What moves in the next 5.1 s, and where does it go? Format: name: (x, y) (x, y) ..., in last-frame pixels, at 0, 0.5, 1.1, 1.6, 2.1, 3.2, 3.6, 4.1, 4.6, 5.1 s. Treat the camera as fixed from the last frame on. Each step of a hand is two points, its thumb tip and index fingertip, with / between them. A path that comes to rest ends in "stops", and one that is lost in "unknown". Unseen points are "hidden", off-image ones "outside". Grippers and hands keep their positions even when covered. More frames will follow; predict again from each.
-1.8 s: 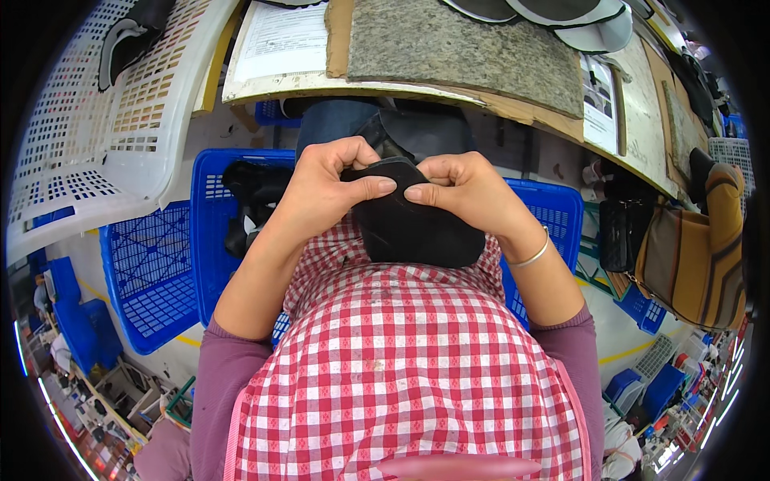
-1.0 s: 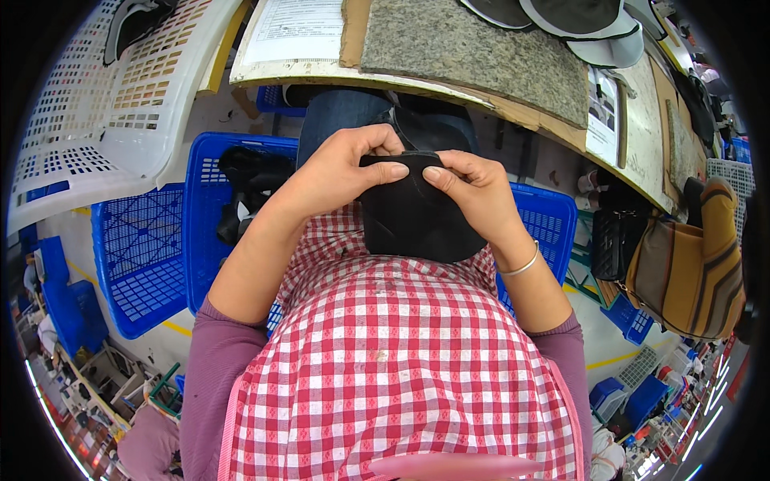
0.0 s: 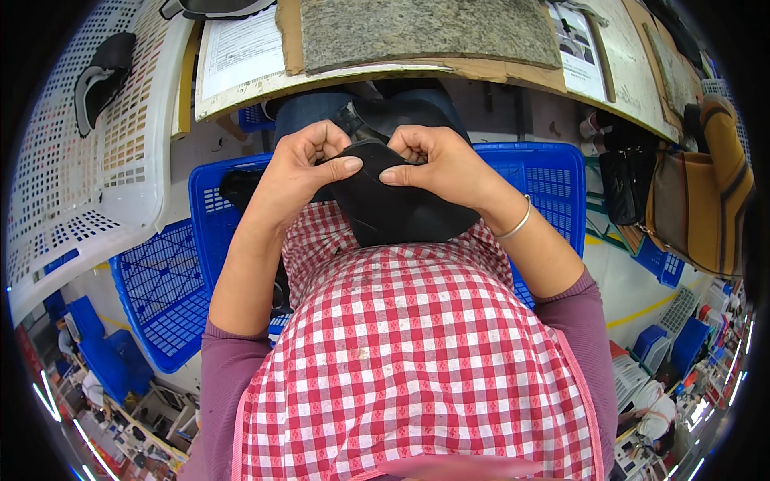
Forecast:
black shoe upper with grey lining: (397, 192) (396, 191) (380, 201) (308, 217) (417, 198) (397, 144) (389, 127) (362, 154) (383, 141) (410, 140)
left hand: (361, 162)/(350, 156) (365, 171)/(354, 168) (293, 144)/(297, 151) (261, 88)/(298, 86) (406, 214)/(414, 167) (384, 176)/(394, 160) (386, 224)/(390, 209) (351, 221)/(357, 205) (392, 200)/(389, 193) (400, 121)/(406, 87)
right hand: (382, 178)/(390, 168) (401, 186)/(416, 175) (415, 188)/(423, 171) (412, 200)/(398, 159) (469, 184)/(463, 164) (451, 169)/(451, 146) (460, 207)/(460, 199) (453, 216)/(447, 200) (453, 198)/(451, 181) (430, 176)/(429, 175)

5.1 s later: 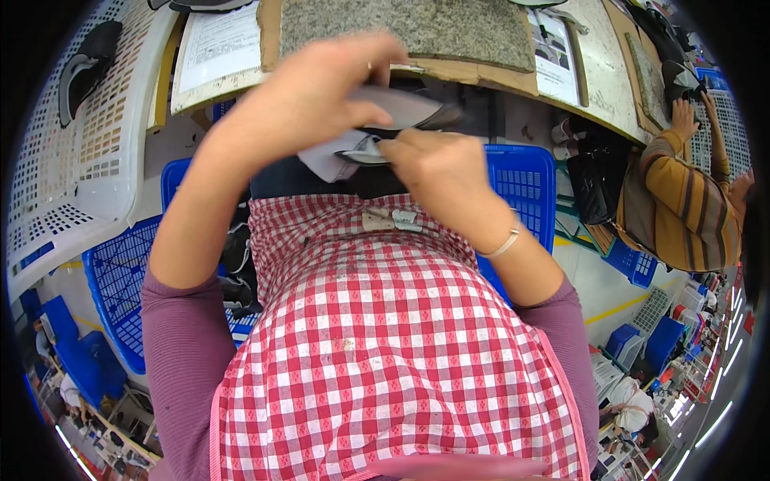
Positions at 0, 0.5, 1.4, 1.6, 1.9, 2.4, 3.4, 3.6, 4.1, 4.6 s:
black shoe upper with grey lining: (385, 126) (397, 158) (375, 162) (364, 151) (362, 153) (354, 150) (372, 165) (374, 166) (378, 166) (381, 165)
left hand: (377, 107)/(385, 74) (376, 174)/(372, 164) (366, 141)/(384, 117) (370, 200)/(390, 186) (373, 213)/(395, 196) (369, 211)/(375, 207) (382, 149)/(385, 145) (362, 154)/(370, 144) (366, 140)/(376, 131) (366, 141)/(375, 134)
right hand: (403, 163)/(402, 161) (424, 128)/(435, 126) (382, 144)/(385, 134) (396, 149)/(405, 136) (406, 172)/(419, 155) (396, 162)/(393, 147) (400, 165)/(402, 153) (398, 157)/(404, 144) (396, 144)/(404, 127) (397, 144)/(405, 127)

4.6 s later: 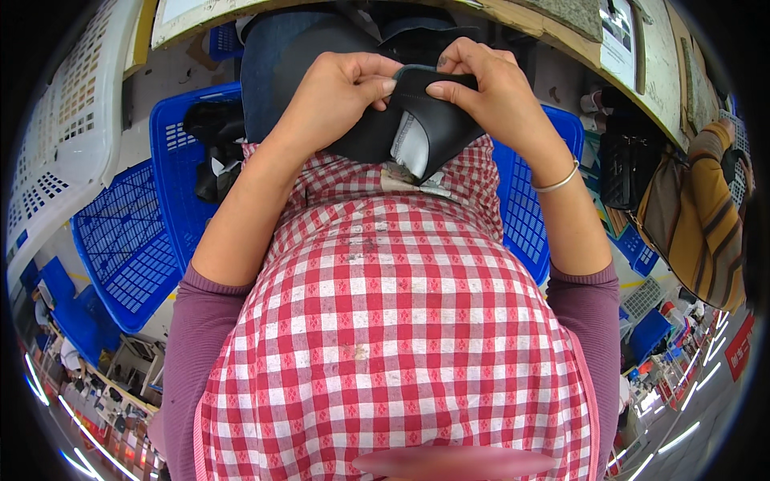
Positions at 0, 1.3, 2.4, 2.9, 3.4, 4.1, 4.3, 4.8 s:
black shoe upper with grey lining: (409, 114) (392, 119) (408, 112) (403, 113) (398, 116) (415, 121) (410, 99) (393, 102)
left hand: (392, 83)/(404, 75) (378, 117)/(389, 107) (389, 84)/(399, 75) (380, 84)/(389, 73) (415, 65)/(406, 75) (424, 60)/(424, 50) (414, 99)/(403, 90) (372, 96)/(370, 86)
right hand: (432, 91)/(444, 72) (442, 109)/(451, 92) (430, 106)/(443, 75) (423, 99)/(431, 83) (417, 99)/(424, 86) (409, 87)/(437, 71) (430, 95)/(434, 86) (452, 84)/(448, 77)

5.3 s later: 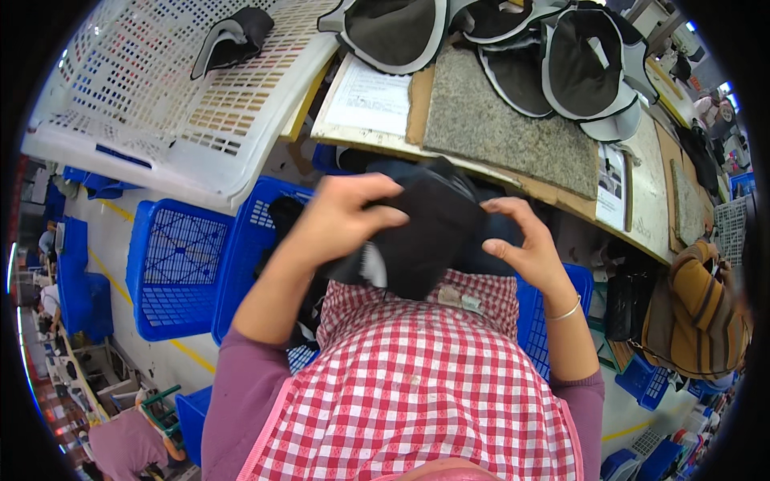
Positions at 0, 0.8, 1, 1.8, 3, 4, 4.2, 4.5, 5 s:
black shoe upper with grey lining: (415, 228) (232, 1) stops
black shoe upper with grey lining: (391, 30) outside (428, 28) (444, 151) (424, 121) (447, 187) (443, 205) (452, 215) (451, 236)
left hand: (391, 214)/(390, 194) outside (335, 8)/outside (460, 187)/(468, 155) (278, 165)/(292, 141) (412, 267)/(420, 262) (412, 286)/(418, 277) (417, 289)/(427, 280) (436, 313)/(438, 310)
right hand: (484, 241)/(491, 206) (503, 241)/(503, 234) (567, 180)/(595, 137) (515, 210)/(478, 138) (513, 158)/(521, 119) (521, 288)/(522, 275) (514, 288)/(504, 264) (518, 291)/(510, 274) (498, 328)/(496, 314)

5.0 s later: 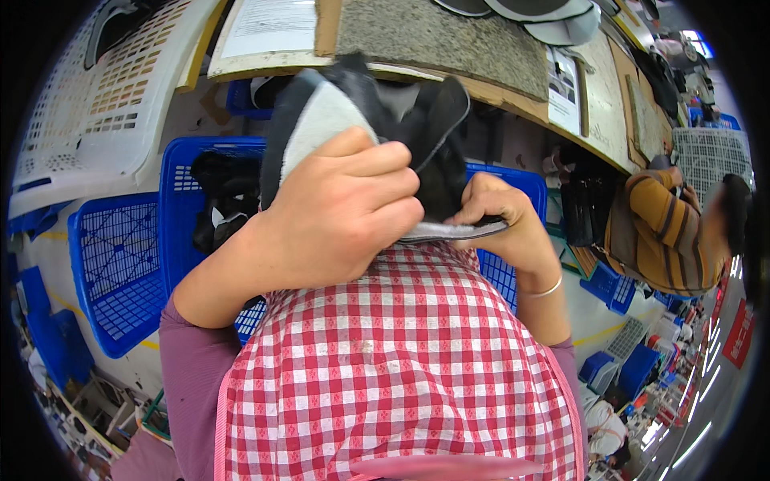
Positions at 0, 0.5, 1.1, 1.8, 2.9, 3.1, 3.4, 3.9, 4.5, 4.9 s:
black shoe upper with grey lining: (385, 150) (400, 142) (412, 146) (409, 161) (368, 163) (374, 166) (376, 169) stops
left hand: (379, 226)/(380, 221) (405, 193)/(423, 179) (409, 137)/(407, 124) (405, 204)/(396, 191) (349, 156)/(351, 152) (378, 150)/(381, 149) (378, 147)/(382, 146) (371, 153)/(381, 146) (373, 156)/(383, 150) (362, 166)/(363, 157)
right hand: (456, 238)/(450, 220) (438, 202)/(439, 188) (415, 175)/(431, 164) (485, 106)/(477, 116) (400, 169)/(400, 161) (408, 172)/(411, 160) (405, 165)/(414, 141) (403, 160)/(411, 139) (402, 159)/(411, 139) (413, 158)/(425, 132)

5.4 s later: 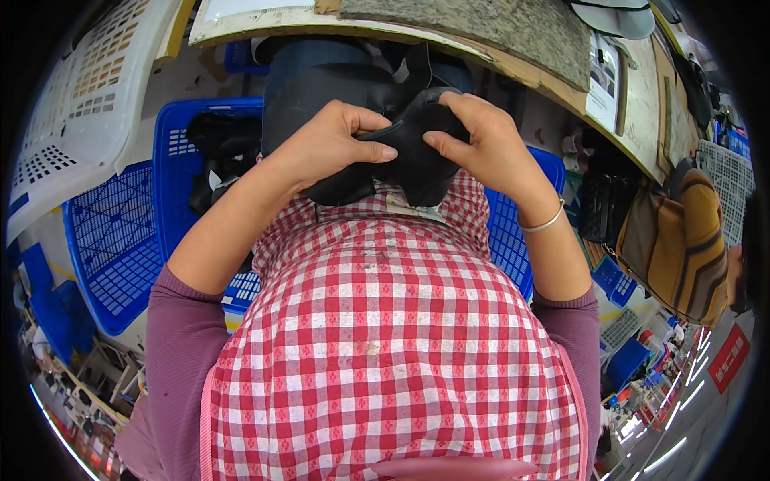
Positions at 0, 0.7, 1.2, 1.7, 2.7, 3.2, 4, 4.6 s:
black shoe upper with grey lining: (391, 132) (392, 130) (394, 137) (399, 133) (393, 137) (409, 136) (441, 147) (436, 149)
left hand: (393, 159)/(401, 143) (396, 146)/(404, 132) (400, 109)/(405, 111) (401, 113)/(402, 111) (412, 144)/(402, 140) (431, 144)/(429, 136) (447, 127)/(448, 106) (440, 115)/(442, 97)
right hand: (431, 140)/(435, 103) (446, 137)/(458, 124) (439, 133)/(447, 129) (433, 133)/(441, 109) (426, 140)/(434, 121) (467, 131)/(472, 119) (474, 114)/(485, 106) (499, 144)/(501, 134)

